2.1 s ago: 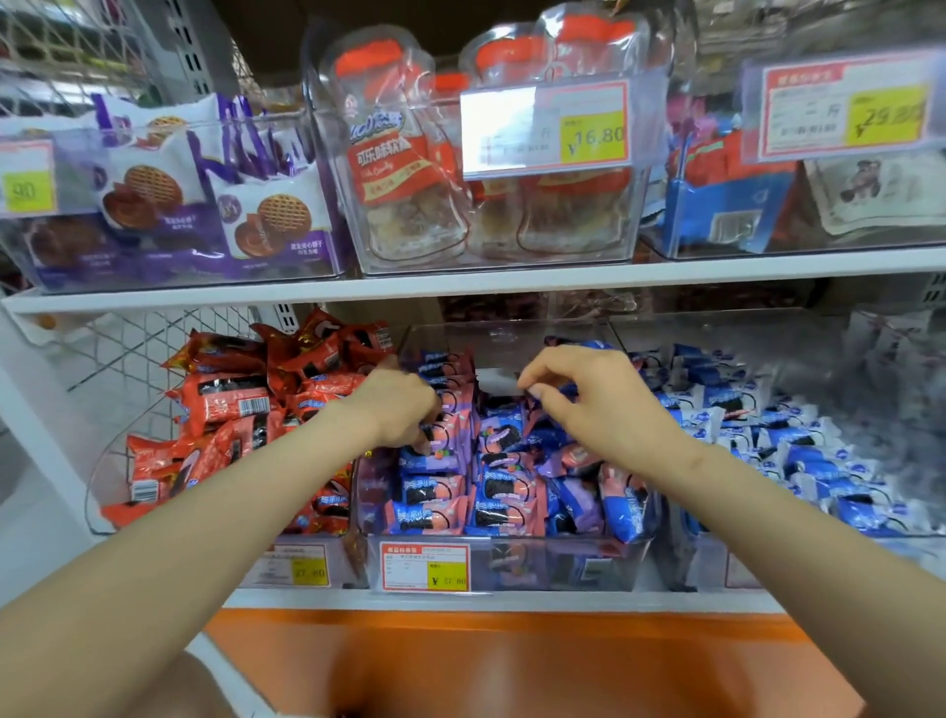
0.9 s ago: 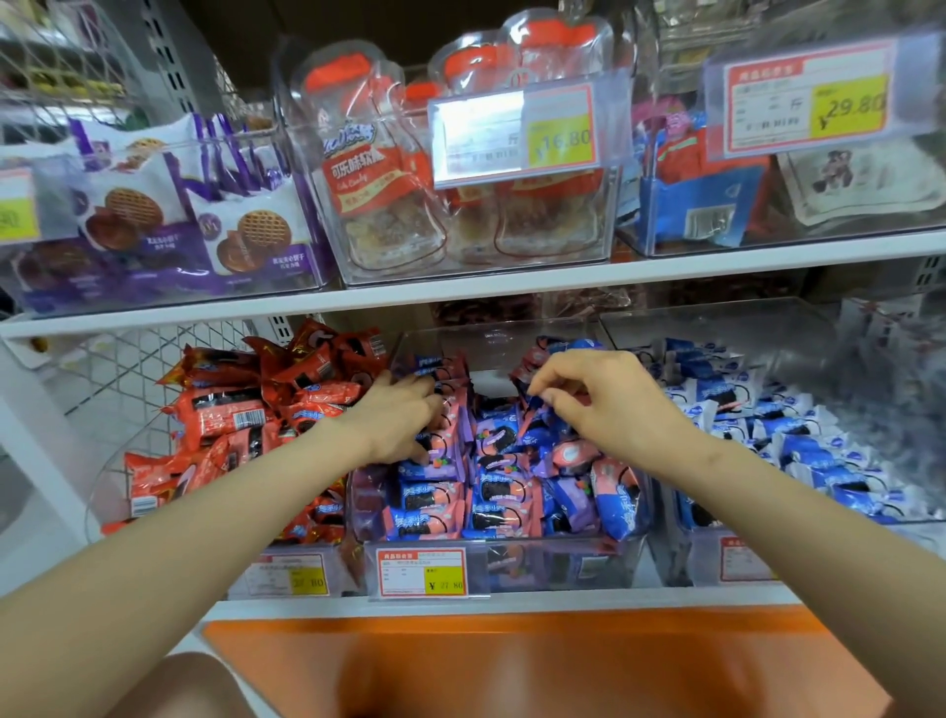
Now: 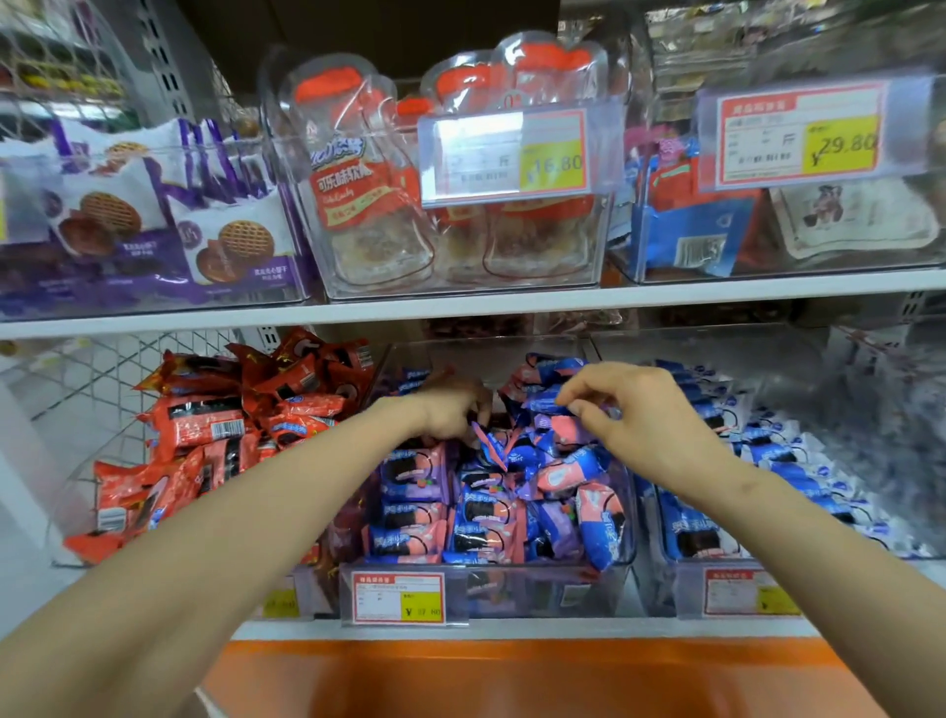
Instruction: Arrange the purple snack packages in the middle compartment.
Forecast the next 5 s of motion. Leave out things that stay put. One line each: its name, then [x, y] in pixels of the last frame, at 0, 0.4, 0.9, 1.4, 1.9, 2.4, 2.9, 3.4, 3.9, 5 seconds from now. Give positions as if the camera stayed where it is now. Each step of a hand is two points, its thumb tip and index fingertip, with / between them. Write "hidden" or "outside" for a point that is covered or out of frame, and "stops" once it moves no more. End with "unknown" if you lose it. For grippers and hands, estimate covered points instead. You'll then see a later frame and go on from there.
purple and blue cookie packet: [489, 444] [481, 398] [440, 420] [406, 433] [383, 495] [386, 496] [392, 494] [394, 491] [397, 485] [394, 510]
purple and blue cookie packet: [571, 471] [571, 471] [571, 471] [571, 471] [571, 471] [571, 471] [571, 471] [571, 471] [571, 471] [499, 439]
left hand: [476, 440]/[480, 422] [452, 379]/[438, 379] [421, 395]/[429, 380] [386, 382]/[385, 401] [336, 386]/[342, 388] [336, 395]/[344, 402] [377, 426]/[424, 408] [395, 431]/[438, 416] [407, 420]/[434, 405] [484, 446]/[490, 426]
right hand: [572, 401]/[554, 404] [510, 408]/[513, 368] [470, 442]/[474, 413] [458, 421]/[472, 416] [425, 477]/[427, 478] [405, 494]/[440, 442] [397, 503]/[439, 464] [403, 500]/[438, 463] [400, 493]/[442, 452] [568, 426]/[567, 412]

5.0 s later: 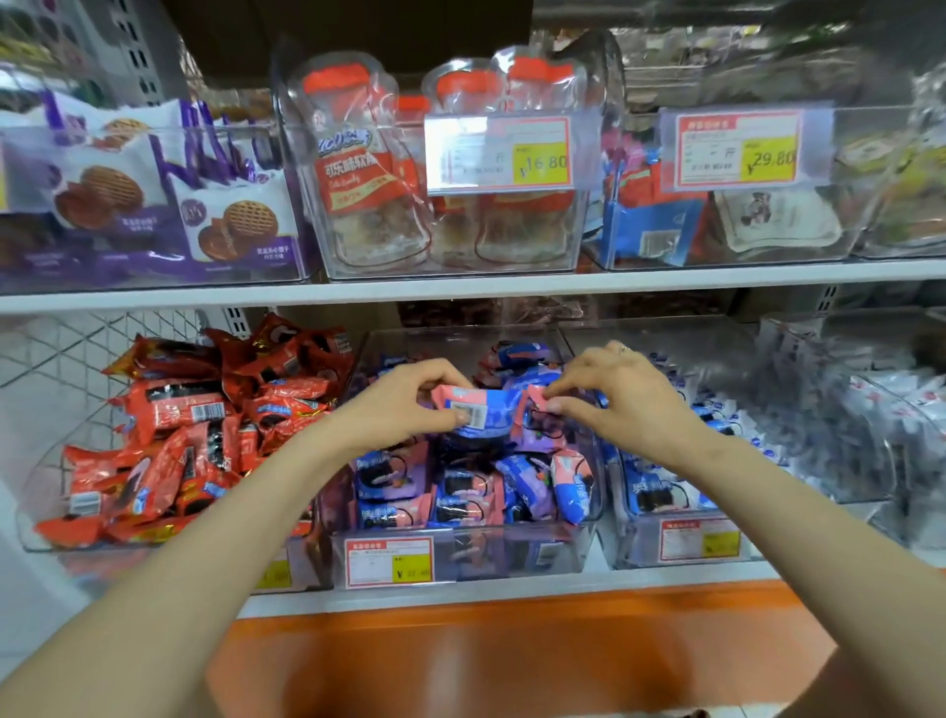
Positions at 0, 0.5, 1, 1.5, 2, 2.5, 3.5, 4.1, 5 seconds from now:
purple and blue cookie packet: [485, 410] [480, 404] [403, 448] [390, 482] [397, 489] [382, 483] [382, 483] hidden hidden
purple and blue cookie packet: [572, 484] [572, 484] [572, 484] [572, 484] [571, 472] [468, 428] [374, 504] stops
left hand: [469, 420]/[474, 401] [455, 371]/[468, 404] [405, 458]/[413, 428] [397, 476]/[405, 441] [423, 462]/[435, 428] [451, 442]/[452, 425] [352, 411]/[352, 412] [415, 444]/[414, 431] [405, 510]/[415, 461]
right hand: [544, 401]/[543, 389] [494, 415]/[484, 382] [546, 378]/[528, 367] [556, 412]/[530, 416] [565, 444]/[548, 450] [479, 438]/[475, 414] [372, 518]/[410, 491] [514, 381]/[516, 385] [460, 461]/[457, 442]

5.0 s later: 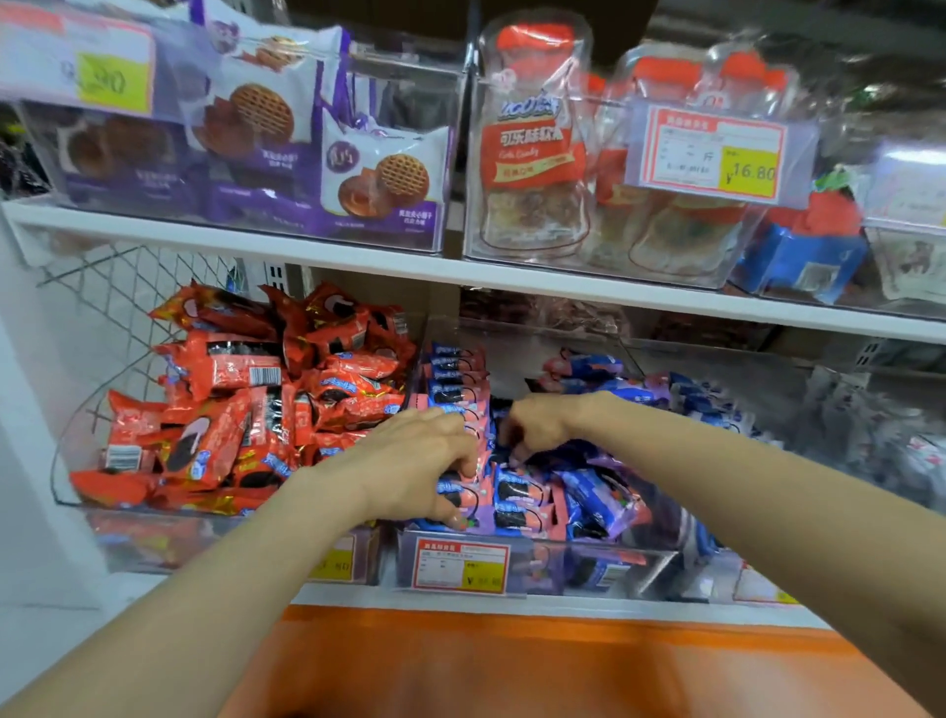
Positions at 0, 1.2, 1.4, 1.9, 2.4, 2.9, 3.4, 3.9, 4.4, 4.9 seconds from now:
purple and blue cookie packet: hidden [509, 419] [505, 419] [514, 405] [513, 387] [538, 392] [546, 375] [517, 428] [507, 441] [508, 439]
left hand: [478, 513]/[486, 461] [481, 513]/[496, 461] [482, 511]/[497, 461] [483, 511]/[495, 461] [489, 495]/[494, 464] [530, 392]/[511, 374] [474, 391]/[470, 384] [470, 418]/[470, 413] [466, 422]/[466, 419] [470, 431]/[471, 425]
right hand: [512, 465]/[504, 445] [515, 440]/[517, 404] [512, 442]/[516, 403] [525, 447]/[521, 443] [510, 409]/[508, 364] [545, 407]/[518, 343] [526, 379]/[537, 372] [513, 438]/[511, 405] [520, 462]/[517, 429] [517, 452]/[521, 422]

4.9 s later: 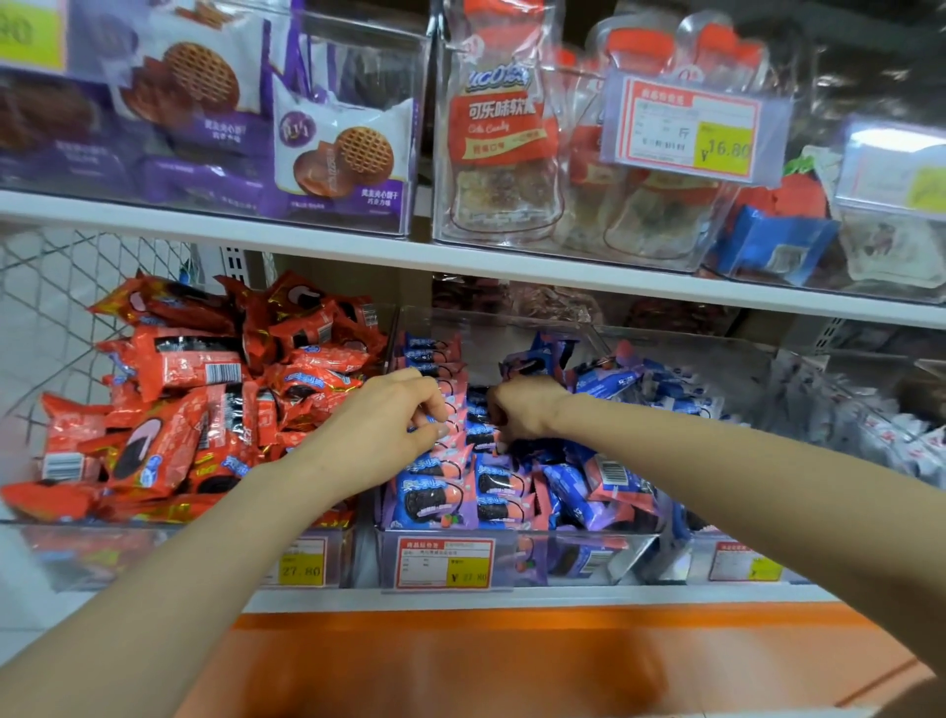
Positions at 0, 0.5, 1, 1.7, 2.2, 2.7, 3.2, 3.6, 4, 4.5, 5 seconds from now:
purple and blue cookie packet: [606, 380] [589, 387] [547, 392] [522, 387] [499, 429] [492, 444] [488, 438] [498, 431] [498, 431] hidden hidden
purple and blue cookie packet: hidden hidden hidden hidden hidden hidden [527, 369] [527, 369] [523, 369] [553, 373] [670, 354]
left hand: [445, 423]/[446, 418] [471, 417]/[474, 418] [545, 400]/[544, 382] [491, 367]/[481, 378] [426, 353]/[436, 356] [452, 400]/[453, 397] [450, 405]/[453, 402] [461, 408]/[460, 405] [475, 409]/[474, 408] [523, 385]/[495, 356] [507, 462]/[509, 444]
right hand: [494, 443]/[498, 413] [595, 406]/[576, 358] [546, 426]/[540, 352] [520, 386]/[518, 366] [502, 436]/[505, 402] [498, 458]/[485, 433] [491, 451]/[500, 435] [541, 345]/[563, 352] [529, 370]/[545, 341] [560, 365]/[553, 331] [630, 353]/[636, 341]

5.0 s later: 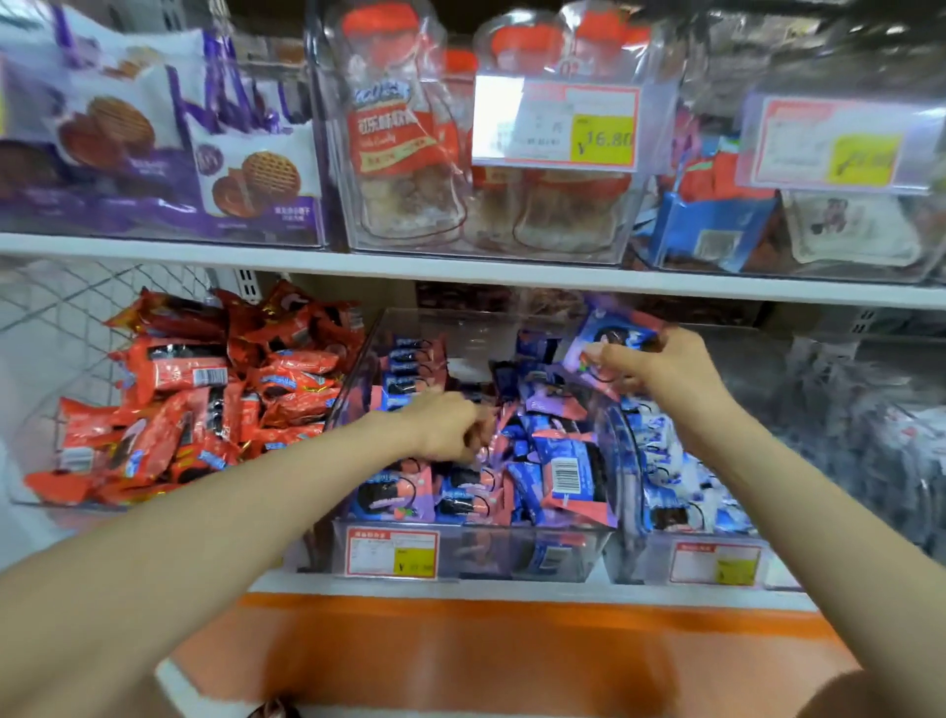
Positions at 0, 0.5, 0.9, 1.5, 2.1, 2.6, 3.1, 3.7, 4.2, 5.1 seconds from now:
purple and blue cookie packet: [608, 348] [625, 360] [618, 365] [614, 367] [617, 372] [491, 423] [474, 473] [555, 368] [560, 382] [469, 481]
left hand: [478, 457]/[482, 440] [473, 475]/[461, 447] [480, 465]/[479, 422] [464, 510]/[464, 488] [468, 478]/[467, 447] [434, 463]/[427, 428] [424, 479]/[420, 441] [468, 482]/[468, 457] [460, 490]/[452, 459] [449, 471]/[450, 448]
right hand: [584, 348]/[594, 335] [590, 362]/[602, 356] [585, 365]/[602, 359] [581, 367]/[596, 356] [582, 371]/[603, 358] [486, 437]/[495, 396] [482, 490]/[471, 445] [546, 389]/[557, 348] [553, 405]/[604, 380] [486, 494]/[479, 454]

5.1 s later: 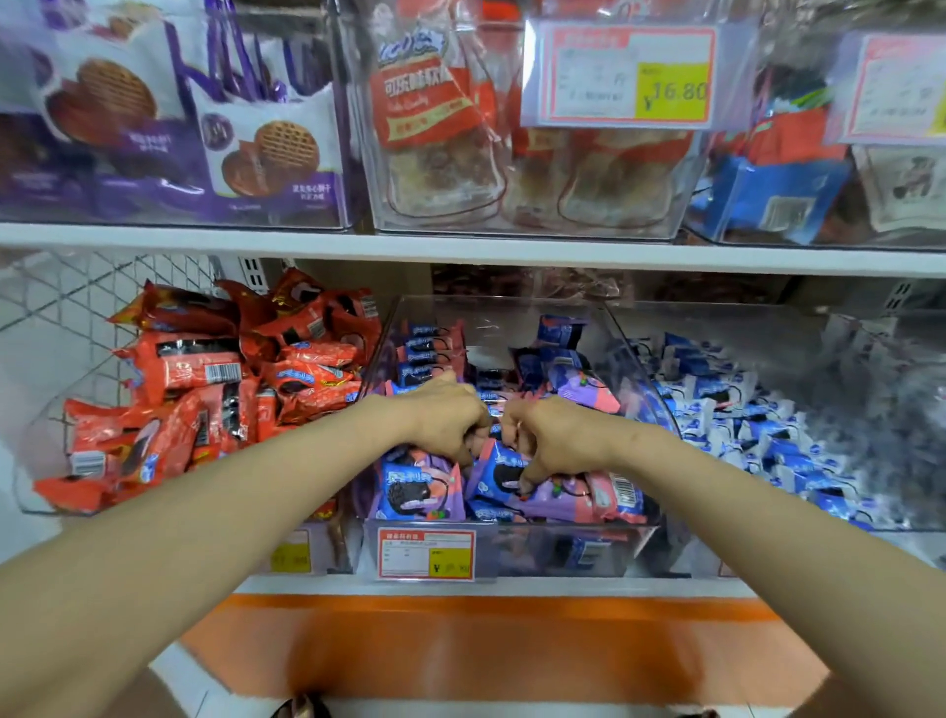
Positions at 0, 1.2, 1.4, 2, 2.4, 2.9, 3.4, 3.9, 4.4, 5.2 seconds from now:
purple and blue cookie packet: [501, 477] [502, 500] [494, 500] [509, 502] stops
purple and blue cookie packet: [584, 389] [584, 389] [584, 389] [584, 389] [584, 389] [576, 388] [525, 392] [538, 390] [488, 326] [493, 347]
left hand: [475, 465]/[476, 441] [473, 479]/[490, 501] [479, 483]/[487, 477] [487, 505]/[483, 495] [491, 507]/[497, 482] [486, 409]/[485, 406] [524, 375]/[525, 391] [495, 372]/[493, 371] [445, 401]/[444, 392] [448, 397]/[440, 399]
right hand: [518, 489]/[509, 448] [508, 501]/[503, 475] [504, 500]/[500, 484] [518, 505]/[529, 494] [517, 507]/[521, 501] [575, 404]/[582, 367] [567, 399]/[542, 388] [539, 398]/[535, 370] [486, 342]/[497, 311] [509, 344]/[489, 328]

